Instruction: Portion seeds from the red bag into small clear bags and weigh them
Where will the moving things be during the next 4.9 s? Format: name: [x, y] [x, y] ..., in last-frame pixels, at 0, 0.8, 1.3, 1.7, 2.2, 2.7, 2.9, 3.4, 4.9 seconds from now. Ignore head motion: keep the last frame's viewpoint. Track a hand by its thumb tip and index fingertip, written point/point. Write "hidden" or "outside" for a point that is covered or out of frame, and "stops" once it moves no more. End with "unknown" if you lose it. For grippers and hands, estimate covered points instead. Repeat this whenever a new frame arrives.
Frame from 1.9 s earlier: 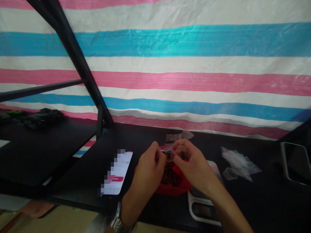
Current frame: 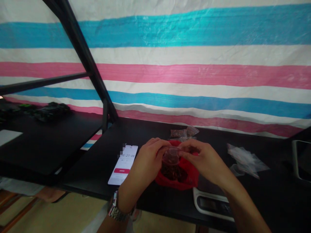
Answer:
small clear zip bag: [171, 155] [173, 150] [245, 156] [237, 154] hidden hidden hidden hidden hidden
small clear zip bag: [184, 138] [184, 138] [184, 138] [184, 138] [190, 140] [186, 135] [184, 143] [177, 144] [172, 148]
left hand: [164, 147]/[173, 149] [166, 148]/[173, 147] [162, 143]/[165, 144] [160, 143]/[164, 144] [163, 144]/[168, 145] [188, 148]/[187, 148] [187, 157]/[185, 153] [174, 146]/[174, 149] [167, 146]/[170, 144]
right hand: [178, 151]/[177, 150] [180, 145]/[179, 146] [253, 149]/[258, 151] [242, 154]/[237, 154] [193, 140]/[192, 136] [182, 143]/[191, 133] [178, 150]/[185, 139] [173, 143]/[182, 138] [182, 144]/[173, 145]

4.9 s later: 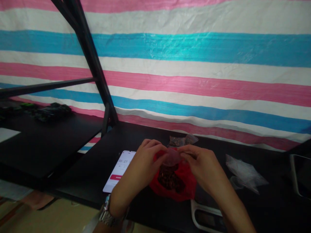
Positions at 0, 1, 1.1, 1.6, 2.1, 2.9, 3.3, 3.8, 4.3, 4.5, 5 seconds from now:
small clear zip bag: [172, 157] [237, 165] [240, 165] hidden hidden hidden hidden hidden hidden hidden hidden
small clear zip bag: [176, 141] [176, 141] [176, 141] [176, 141] [176, 141] [175, 138] [175, 136] [170, 157] [172, 158] [175, 158] [174, 152]
left hand: [167, 154]/[170, 152] [160, 149]/[162, 150] [159, 150]/[161, 151] [155, 150]/[157, 148] [152, 150]/[154, 147] [148, 148]/[152, 148] [147, 144]/[152, 146] [173, 154]/[173, 164] [171, 154]/[171, 164] [170, 155]/[170, 164] [163, 156]/[167, 160]

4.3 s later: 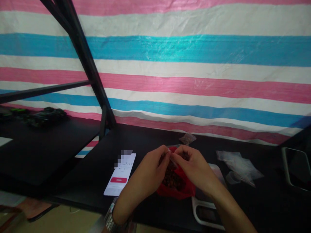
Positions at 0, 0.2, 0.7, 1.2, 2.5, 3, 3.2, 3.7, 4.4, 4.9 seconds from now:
small clear zip bag: [172, 157] [175, 157] [174, 151] [168, 159] [170, 162] [169, 159] [169, 158] [171, 160] [170, 155] [171, 155]
left hand: [171, 153]/[171, 163] [170, 155]/[170, 164] [163, 156]/[167, 159] [150, 154]/[159, 150] [165, 155]/[172, 161] [162, 151]/[167, 156] [163, 153]/[169, 155] [167, 155]/[172, 157] [160, 158]/[167, 160] [164, 157]/[168, 160]
right hand: [172, 153]/[174, 158] [177, 150]/[179, 156] [177, 148]/[178, 144] [173, 157]/[171, 152] [176, 156]/[171, 158] [176, 153]/[172, 152] [175, 156]/[170, 154] [176, 155]/[171, 152] [174, 160]/[171, 160] [175, 159]/[169, 156]

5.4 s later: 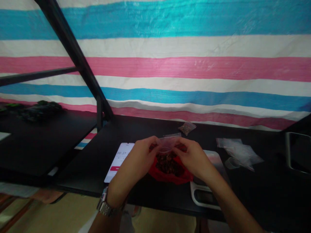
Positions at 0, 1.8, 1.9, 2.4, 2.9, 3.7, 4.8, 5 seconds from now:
small clear zip bag: [187, 127] [186, 128] [186, 127] [173, 142] [173, 142] [171, 143] [172, 144] [172, 146]
left hand: [160, 145]/[164, 148] [153, 135]/[156, 138] [153, 135]/[156, 140] [175, 140]/[176, 146] [168, 141]/[168, 150] [155, 144]/[160, 143] [166, 145]/[168, 147] [166, 142]/[164, 150]
right hand: [174, 148]/[167, 146] [192, 123]/[192, 126] [192, 122]/[191, 127] [172, 146]/[172, 149] [174, 136]/[181, 142] [178, 135]/[179, 132] [176, 143]/[172, 136] [176, 142]/[173, 141]

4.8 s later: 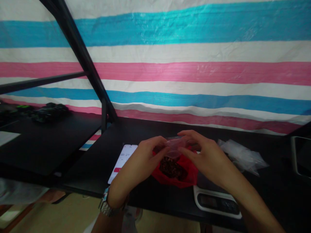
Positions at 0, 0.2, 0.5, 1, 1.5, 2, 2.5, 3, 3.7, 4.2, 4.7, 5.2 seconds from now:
small clear zip bag: [175, 146] [175, 148] [205, 129] [228, 146] hidden hidden hidden hidden hidden hidden hidden hidden
small clear zip bag: [175, 138] [175, 138] [175, 138] [175, 138] [176, 137] [172, 152] [172, 152] [174, 149] [173, 140] [170, 147] [172, 148] [176, 149]
left hand: [170, 148]/[172, 150] [169, 144]/[167, 152] [160, 137]/[156, 149] [160, 143]/[160, 146] [156, 138]/[159, 141] [176, 141]/[175, 153] [172, 144]/[169, 156] [173, 148]/[167, 158] [157, 147]/[162, 147] [151, 143]/[161, 140] [166, 146]/[168, 147] [171, 144]/[172, 141]
right hand: [179, 146]/[175, 138] [179, 144]/[176, 143] [211, 128]/[211, 124] [228, 137]/[223, 132] [181, 138]/[185, 144] [168, 149]/[172, 153] [170, 147]/[171, 152] [180, 141]/[181, 147] [178, 138]/[183, 134] [176, 144]/[177, 142] [178, 143]/[178, 140] [180, 142]/[177, 133]

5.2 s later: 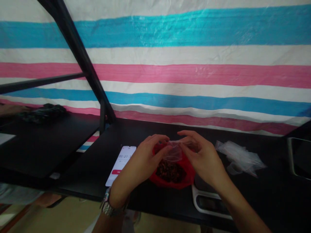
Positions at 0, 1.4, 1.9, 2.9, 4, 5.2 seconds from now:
small clear zip bag: [174, 150] [160, 147] [154, 136] [234, 152] hidden hidden
red plastic bag of seeds: [172, 168] [169, 162] [167, 160] stops
left hand: [169, 145]/[171, 142] [150, 137]/[152, 143] [148, 133]/[151, 134] [153, 143]/[155, 134] [202, 209]/[219, 215] unknown
right hand: [179, 143]/[175, 134] [192, 144]/[185, 147] [197, 158]/[186, 159] [240, 141]/[247, 133] [241, 214]/[223, 201] [231, 209]/[223, 204]

